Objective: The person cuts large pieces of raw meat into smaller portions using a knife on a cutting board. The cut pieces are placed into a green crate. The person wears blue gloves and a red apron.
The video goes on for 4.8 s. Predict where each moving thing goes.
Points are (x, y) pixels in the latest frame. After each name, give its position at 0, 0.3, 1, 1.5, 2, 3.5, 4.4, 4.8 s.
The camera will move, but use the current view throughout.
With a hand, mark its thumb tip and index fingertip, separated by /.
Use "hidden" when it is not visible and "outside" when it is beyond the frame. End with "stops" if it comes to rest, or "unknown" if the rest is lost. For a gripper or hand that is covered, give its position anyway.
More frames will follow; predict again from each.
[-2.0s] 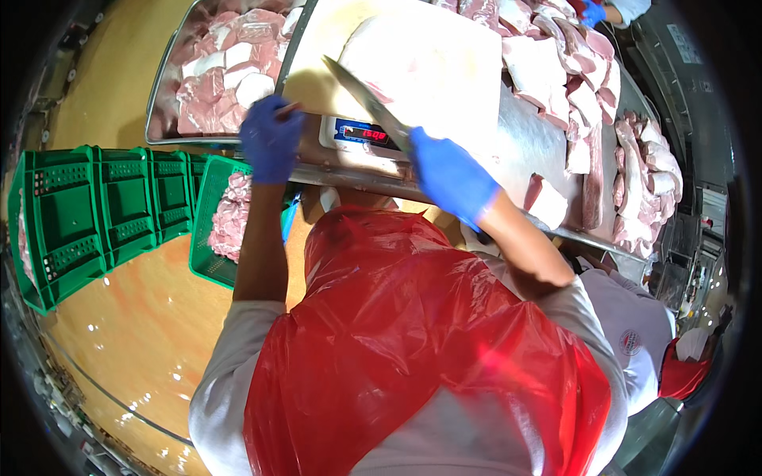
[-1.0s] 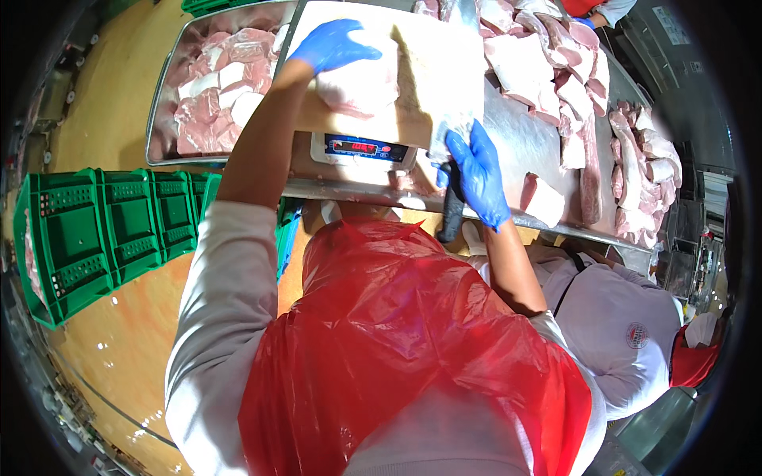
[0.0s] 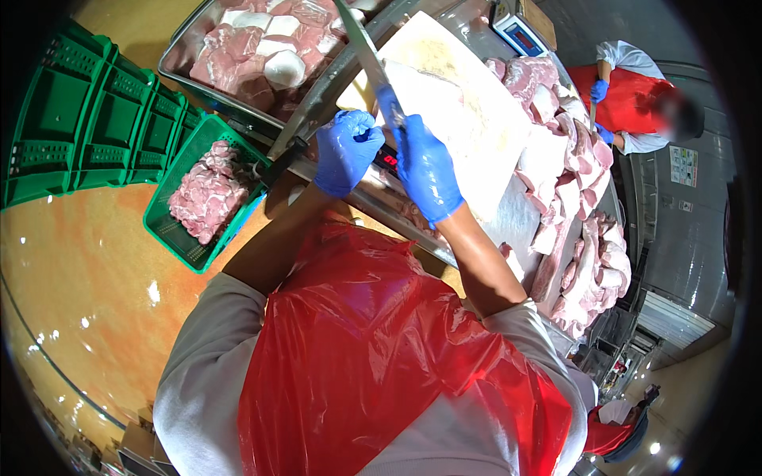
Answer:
large knife with black handle: (381, 83) (397, 141) (443, 35) (493, 185) (493, 275) (447, 86) (461, 194) (541, 205)
fat-capped pork chunk: (419, 105) (419, 105) (398, 46) hidden hidden hidden hidden hidden
fat-capped pork chunk: (543, 155) (543, 155) (543, 155) (543, 155) (540, 145) (473, 117) stops
small meat trimming: hidden hidden hidden hidden hidden (433, 105) (359, 113) hidden
left hand: (375, 128)/(372, 130) (374, 136)/(371, 138) (224, 115)/(228, 97) (456, 86)/(469, 78) (521, 150)/(542, 167) (430, 116)/(424, 111) (346, 118)/(345, 108) (241, 112)/(231, 81)
right hand: (397, 137)/(403, 124) (436, 190)/(434, 170) (439, 36)/(431, 29) (479, 215)/(477, 215) (476, 295)/(474, 291) (447, 117)/(456, 121) (484, 243)/(486, 228) (526, 225)/(520, 227)

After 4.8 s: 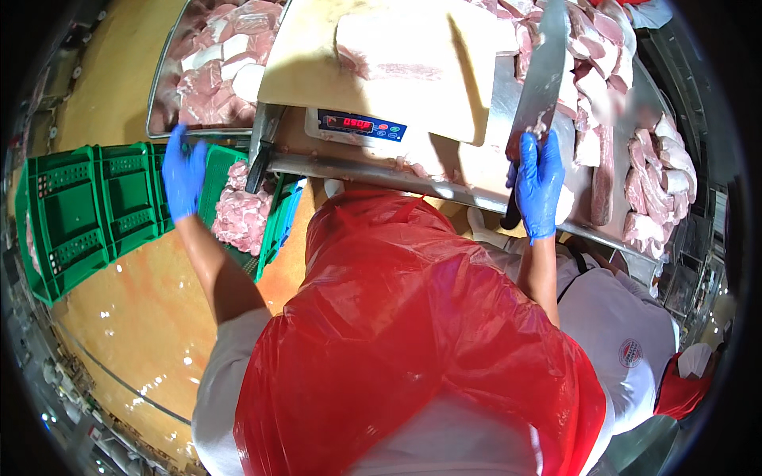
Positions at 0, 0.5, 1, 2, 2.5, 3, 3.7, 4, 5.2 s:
large knife with black handle: (536, 105) (544, 108) (420, 79) (369, 63) (521, 112) outside (513, 187) (535, 228) (350, 51)
fat-capped pork chunk: (393, 45) (400, 58) (390, 43) (390, 43) (390, 43) outside hidden hidden hidden
fat-capped pork loin piece: hidden hidden hidden (554, 41) (554, 41) (554, 41) (563, 49) (542, 45) (365, 44)
small meat trimming: hidden hidden hidden (377, 82) (230, 158) hidden hidden hidden hidden
left hand: (202, 146)/(184, 127) (434, 49)/(410, 16) (367, 90)/(353, 70) (378, 109)/(377, 103) (236, 172)/(227, 164) (207, 153)/(201, 140) (539, 38)/(541, 16) (545, 35)/(521, 18) (331, 82)/(317, 70)
right hand: (526, 136)/(523, 141) (532, 136)/(526, 139) (443, 129)/(451, 126) (417, 100)/(415, 88) (542, 149)/(542, 133) outside (500, 221)/(497, 218) (521, 246)/(512, 247) (375, 80)/(389, 77)

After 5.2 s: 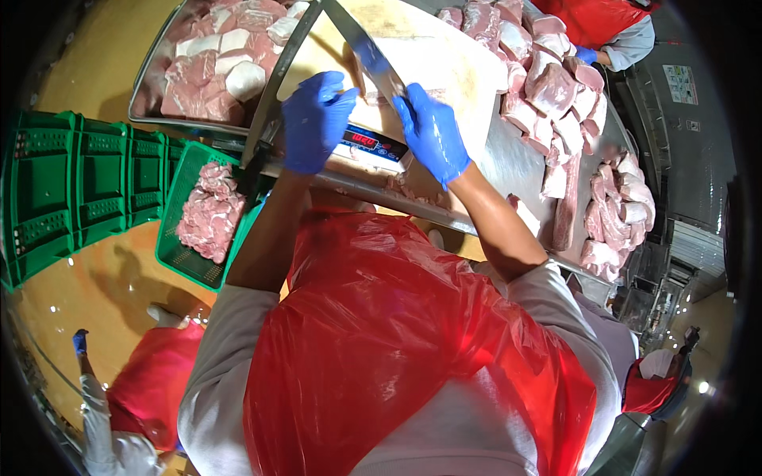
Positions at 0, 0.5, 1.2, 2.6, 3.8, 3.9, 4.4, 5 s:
large knife with black handle: (379, 69) (453, 132) (438, 127) (378, 88) (436, 102) (426, 104) (462, 69) (425, 171)
left hand: (352, 95)/(340, 80) (353, 114)/(346, 117) (343, 128)/(340, 119) (363, 110)/(363, 103) (332, 53)/(345, 33) (361, 43)/(372, 23) (354, 104)/(350, 97) (332, 98)/(328, 99)
right hand: (397, 102)/(409, 101) (488, 159)/(491, 153) (470, 147)/(464, 134) (404, 132)/(409, 125) (432, 128)/(422, 124) (424, 115)/(413, 112) (454, 99)/(456, 97) (456, 221)/(456, 206)

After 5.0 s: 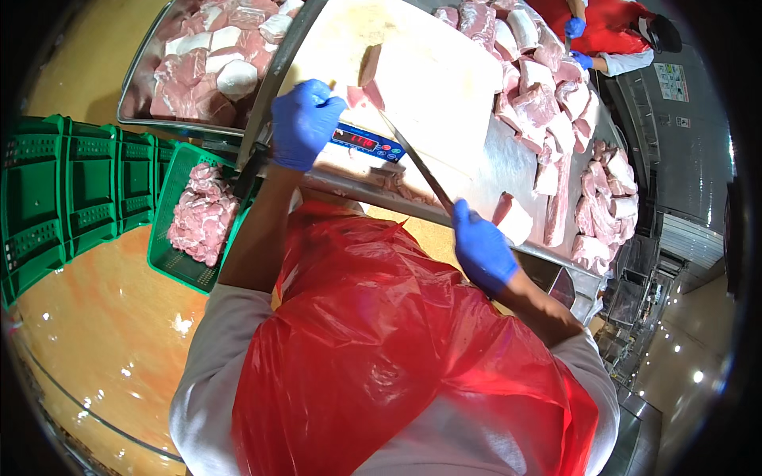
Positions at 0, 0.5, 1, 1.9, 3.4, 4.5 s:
large knife with black handle: (426, 173) (368, 77) (492, 146) (391, 98) (469, 161) (474, 144)
left hand: (335, 98)/(330, 100) (349, 108)/(347, 93) (193, 169)/(182, 153) (364, 111)/(366, 96) (187, 216)/(184, 201) (423, 77)/(434, 74)
right hand: (457, 222)/(457, 207) (375, 127)/(384, 121) (478, 187)/(480, 178) (407, 142)/(413, 130) (497, 184)/(501, 181) (500, 163)/(501, 155)

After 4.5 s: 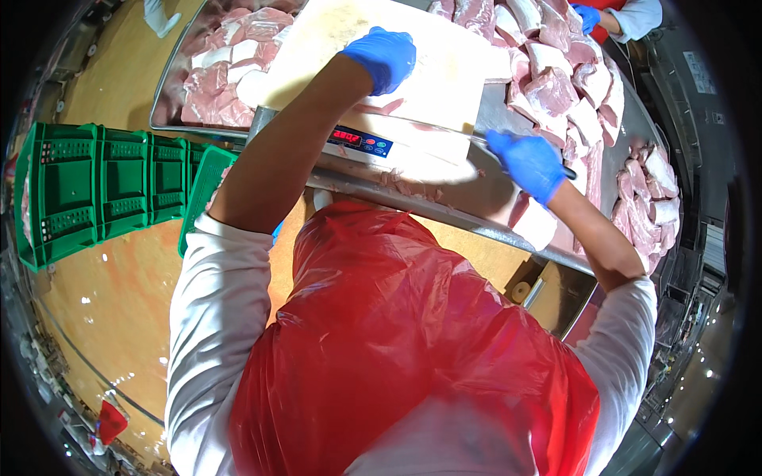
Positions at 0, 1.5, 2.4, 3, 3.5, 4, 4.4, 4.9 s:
large knife with black handle: (462, 132) (444, 76) (404, 3) (533, 223) (529, 270) (532, 210) (493, 150) (343, 57)
lean pink pork chunk: (550, 94) (550, 94) (550, 94) (550, 94) (551, 101) (501, 57) (386, 65) (386, 65)
left hand: (392, 68)/(404, 63) (253, 172)/(248, 163) (223, 187)/(220, 183) (501, 53)/(508, 34) (551, 104)/(549, 83) (478, 33)/(473, 23) (270, 90)/(266, 81) (353, 89)/(345, 92)
right hand: (494, 151)/(494, 141) (442, 86)/(436, 81) (397, 19)/(391, 8) (516, 233)/(510, 232) (515, 275)/(509, 272) (518, 223)/(515, 217) (487, 177)/(487, 180) (372, 102)/(376, 89)

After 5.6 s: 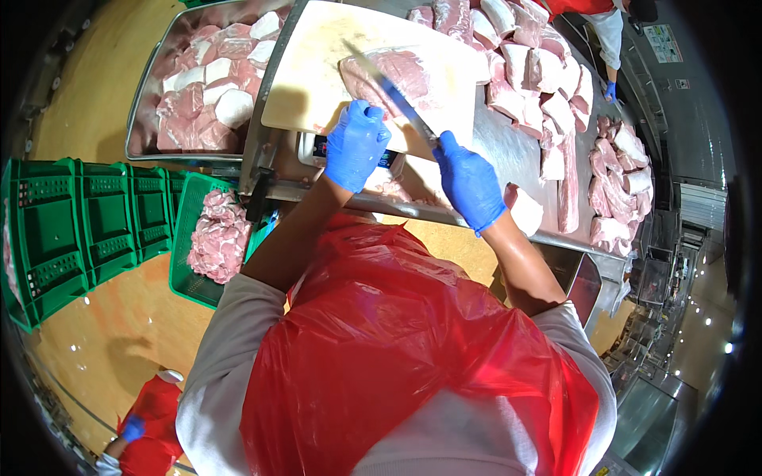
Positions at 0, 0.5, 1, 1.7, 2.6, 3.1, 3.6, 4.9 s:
large knife with black handle: (407, 109) (352, 93) (477, 91) (404, 113) (357, 94) (474, 152) (504, 126) (444, 166)
lean pink pork chunk: (387, 80) (387, 80) (387, 80) (395, 94) (385, 87) (385, 87) (402, 90) (401, 95)
pink meat slice: hidden hidden hidden hidden (325, 100) (181, 240) hidden hidden
left hand: (376, 125)/(373, 115) (329, 145)/(322, 140) (324, 88)/(329, 76) (358, 110)/(371, 97) (300, 110)/(294, 100) (175, 245)/(169, 234) (410, 105)/(423, 57) (327, 135)/(326, 135)
right hand: (448, 162)/(451, 153) (392, 127)/(390, 111) (469, 99)/(463, 98) (414, 147)/(420, 147) (382, 140)/(386, 125) (463, 192)/(470, 192) (489, 155)/(492, 159) (481, 196)/(479, 183)

